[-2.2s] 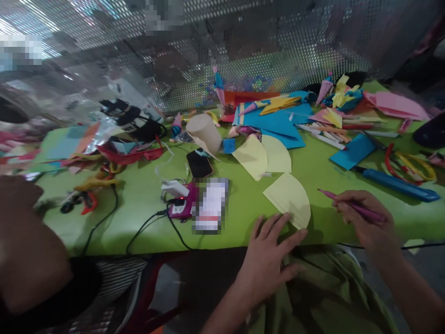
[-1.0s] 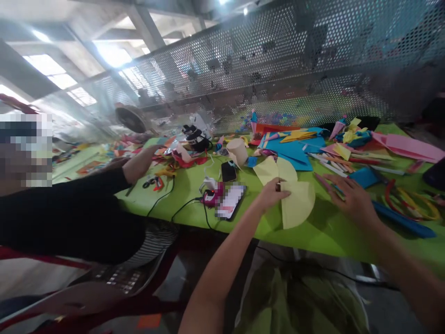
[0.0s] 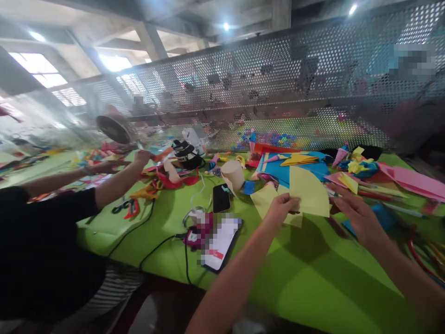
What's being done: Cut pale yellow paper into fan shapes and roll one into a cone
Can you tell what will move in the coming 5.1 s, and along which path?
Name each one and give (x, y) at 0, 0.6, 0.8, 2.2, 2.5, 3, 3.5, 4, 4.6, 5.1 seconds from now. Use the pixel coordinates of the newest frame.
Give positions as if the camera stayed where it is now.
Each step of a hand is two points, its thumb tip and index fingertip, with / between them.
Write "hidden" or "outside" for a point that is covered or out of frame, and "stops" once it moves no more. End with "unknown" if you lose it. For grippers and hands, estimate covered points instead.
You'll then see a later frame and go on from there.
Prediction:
pale yellow fan-shaped paper: (307, 193) (311, 198) (312, 198) (321, 198) (320, 196) (321, 196) (319, 196) (319, 199) (327, 201) (326, 200)
left hand: (304, 198)/(300, 202) (306, 205)/(304, 208) (307, 206)/(305, 206) (316, 213)/(315, 211) (313, 212)/(313, 207) (316, 213)/(316, 208) (315, 216)/(313, 209) (314, 218)/(315, 209) (314, 212)/(319, 209) (317, 215)/(318, 217)
right hand: (333, 200)/(326, 187) (327, 216)/(321, 209) (326, 217)/(321, 213) (331, 208)/(337, 212) (331, 209)/(337, 211) (333, 208)/(339, 212) (330, 210)/(328, 197) (329, 212)/(324, 201) (328, 210)/(329, 207) (331, 210)/(334, 191)

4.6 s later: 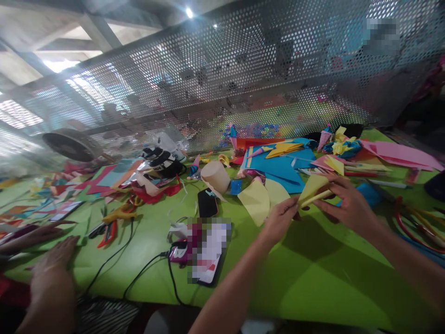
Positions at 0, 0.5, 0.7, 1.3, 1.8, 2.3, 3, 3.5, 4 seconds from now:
pale yellow fan-shaped paper: (314, 190) (313, 189) (314, 193) (315, 190) (312, 194) (314, 205) (314, 212) (312, 208) (309, 211)
left hand: (302, 205)/(308, 199) (305, 207)/(307, 207) (306, 206)/(307, 212) (296, 199)/(303, 199) (306, 212)/(305, 207) (293, 196)/(298, 192) (298, 203)/(299, 203) (300, 204)/(297, 196) (293, 197)/(296, 201)
right hand: (316, 199)/(317, 195) (318, 199)/(320, 178) (319, 199)/(313, 181) (321, 197)/(319, 180) (322, 199)/(315, 179) (322, 193)/(321, 190) (320, 196)/(314, 190) (323, 193)/(315, 188) (321, 198)/(312, 197)

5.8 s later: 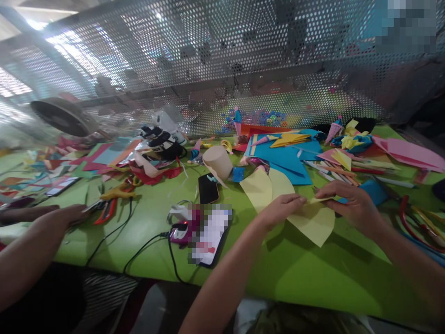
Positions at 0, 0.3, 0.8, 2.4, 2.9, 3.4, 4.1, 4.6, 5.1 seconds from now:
pale yellow fan-shaped paper: (314, 219) (312, 208) (314, 195) (313, 195) (313, 194) (314, 196) (316, 195) (320, 200) (319, 201)
left hand: (309, 199)/(307, 208) (309, 197)/(305, 203) (307, 196)/(305, 188) (306, 198)/(309, 194) (309, 199)/(311, 192) (308, 198)/(308, 202) (309, 198)/(311, 191) (311, 203)/(313, 197) (317, 211)/(317, 198)
right hand: (321, 200)/(317, 198) (321, 199)/(318, 180) (322, 191)/(324, 192) (325, 192)/(327, 193) (325, 193)/(326, 195) (326, 195)/(327, 197) (326, 189)/(327, 192) stops

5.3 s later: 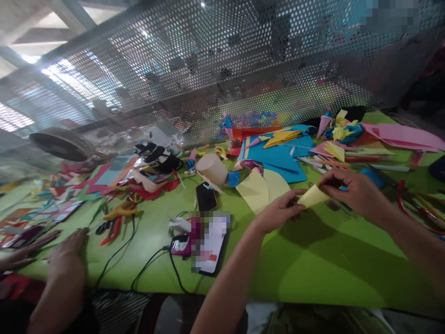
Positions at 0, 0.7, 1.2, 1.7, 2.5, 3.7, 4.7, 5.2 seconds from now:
pale yellow fan-shaped paper: (312, 197) (313, 194) (315, 195) (315, 196) (317, 200) (308, 189) (315, 187) (317, 186)
left hand: (308, 208)/(309, 192) (306, 205)/(310, 193) (310, 207)/(309, 204) (307, 207)/(305, 207) (307, 212)/(305, 211) (301, 200)/(296, 201) (296, 192)/(305, 190) (305, 202)/(308, 192)
right hand: (320, 186)/(320, 187) (321, 188)/(323, 189) (323, 187)/(322, 187) (327, 188)/(322, 189) (326, 195)/(322, 196) (315, 191)/(317, 184) (320, 182)/(317, 175) (320, 181)/(319, 175)

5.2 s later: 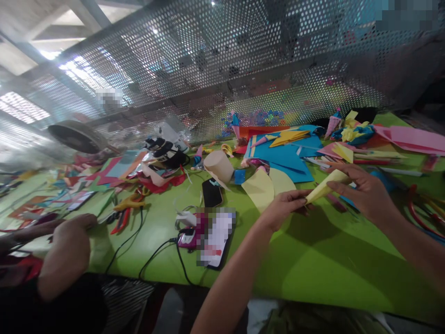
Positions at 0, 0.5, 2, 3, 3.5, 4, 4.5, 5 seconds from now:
pale yellow fan-shaped paper: (325, 186) (327, 186) (310, 192) (310, 193) (316, 202) (310, 193) (314, 185) (312, 192)
left hand: (312, 202)/(314, 192) (314, 200)/(316, 192) (310, 202)/(305, 198) (306, 192)/(307, 189) (292, 183)/(314, 194) (299, 186)/(301, 191) (306, 193)/(303, 188) (299, 186)/(293, 193)
right hand: (329, 181)/(327, 175) (330, 181)/(328, 176) (320, 199)/(315, 194) (321, 194)/(314, 176) (319, 193)/(318, 179) (317, 198)/(311, 181) (316, 194)/(316, 180) (321, 189)/(321, 190)

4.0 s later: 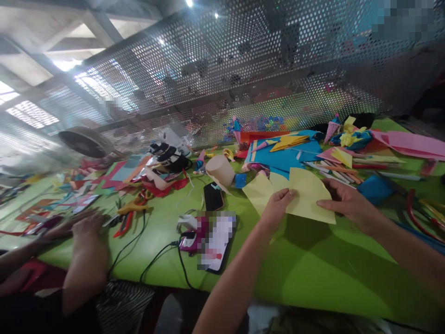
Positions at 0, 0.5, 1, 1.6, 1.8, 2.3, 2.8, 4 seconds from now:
pale yellow fan-shaped paper: (309, 197) (312, 189) (311, 195) (306, 202) (306, 202) (326, 209) (321, 203) (302, 181)
left hand: (298, 190)/(300, 195) (304, 197)/(303, 192) (298, 190)/(293, 197) (292, 185)/(285, 193) (289, 184)/(284, 193) (306, 201)/(297, 206) (292, 189)/(294, 197) (298, 194)/(297, 196)
right hand: (316, 202)/(310, 185) (315, 197)/(314, 184) (319, 193)/(319, 194) (317, 195)/(322, 202) (318, 195)/(324, 205) (327, 184)/(326, 185) (324, 192)/(325, 186) (319, 200)/(312, 185)

